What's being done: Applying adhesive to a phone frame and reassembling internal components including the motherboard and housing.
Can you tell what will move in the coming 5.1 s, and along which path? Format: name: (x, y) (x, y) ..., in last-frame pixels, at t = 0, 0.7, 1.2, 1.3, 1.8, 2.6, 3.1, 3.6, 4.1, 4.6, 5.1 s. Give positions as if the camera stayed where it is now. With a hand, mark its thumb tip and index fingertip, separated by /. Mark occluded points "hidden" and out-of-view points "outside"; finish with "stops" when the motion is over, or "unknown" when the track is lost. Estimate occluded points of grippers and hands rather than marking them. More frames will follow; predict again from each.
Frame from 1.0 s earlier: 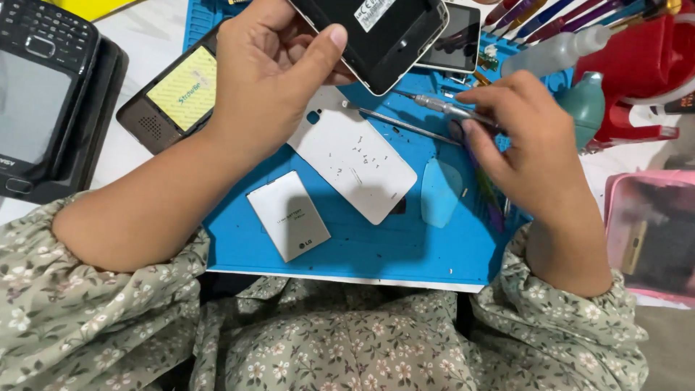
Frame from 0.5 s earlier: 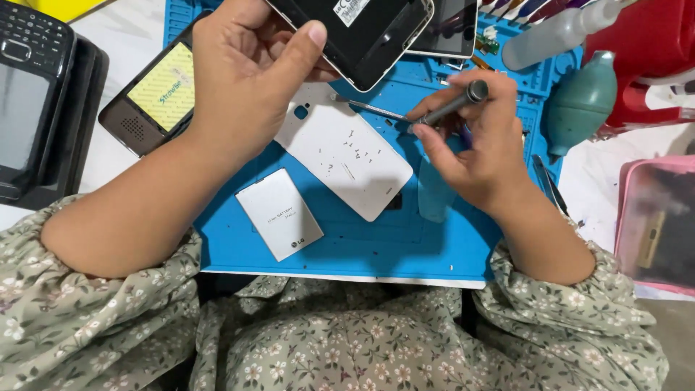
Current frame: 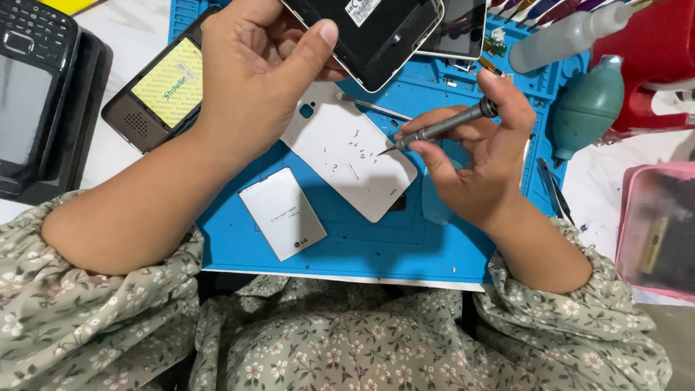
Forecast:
black phone frame with white label: (361, 16) (359, 23) (381, 49) (382, 54) (393, 69) (386, 64) (387, 63) (393, 66) stops
silver precision screwdriver: (443, 126) (431, 134) (494, 174) (490, 181) (476, 185) (466, 199) (462, 198) (493, 154) (487, 126) (492, 129) (483, 146)
left hand: (330, 34)/(334, 6) (337, 43)/(333, 38) (373, 96)/(377, 75) (376, 102)/(375, 95) (390, 119)/(380, 122) (384, 112)/(385, 114) (385, 116)/(367, 126) (386, 118)/(389, 113) (386, 120)/(375, 125) stops
right hand: (411, 143)/(478, 81) (403, 154)/(462, 86) (458, 162)/(458, 152) (460, 165)/(504, 160) (495, 196)/(452, 165) (437, 173)/(513, 234) (434, 177)/(508, 239) (454, 154)/(580, 147) (460, 127)/(573, 80) (466, 125)/(584, 90) (452, 146)/(556, 131)

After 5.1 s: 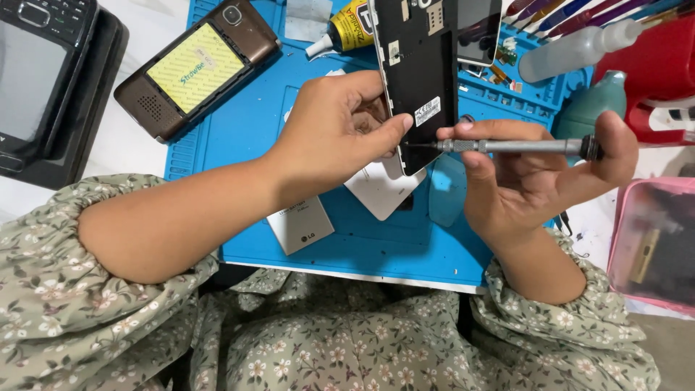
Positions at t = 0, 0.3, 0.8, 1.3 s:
silver precision screwdriver: (510, 147) (504, 117) (517, 123) (523, 139)
left hand: (408, 119)/(392, 127) (413, 125)/(421, 109) (411, 125)/(420, 112) (412, 122)/(406, 122)
right hand: (475, 147)/(590, 133) (476, 120)/(580, 69) (491, 127)/(608, 76) (486, 140)/(595, 103)

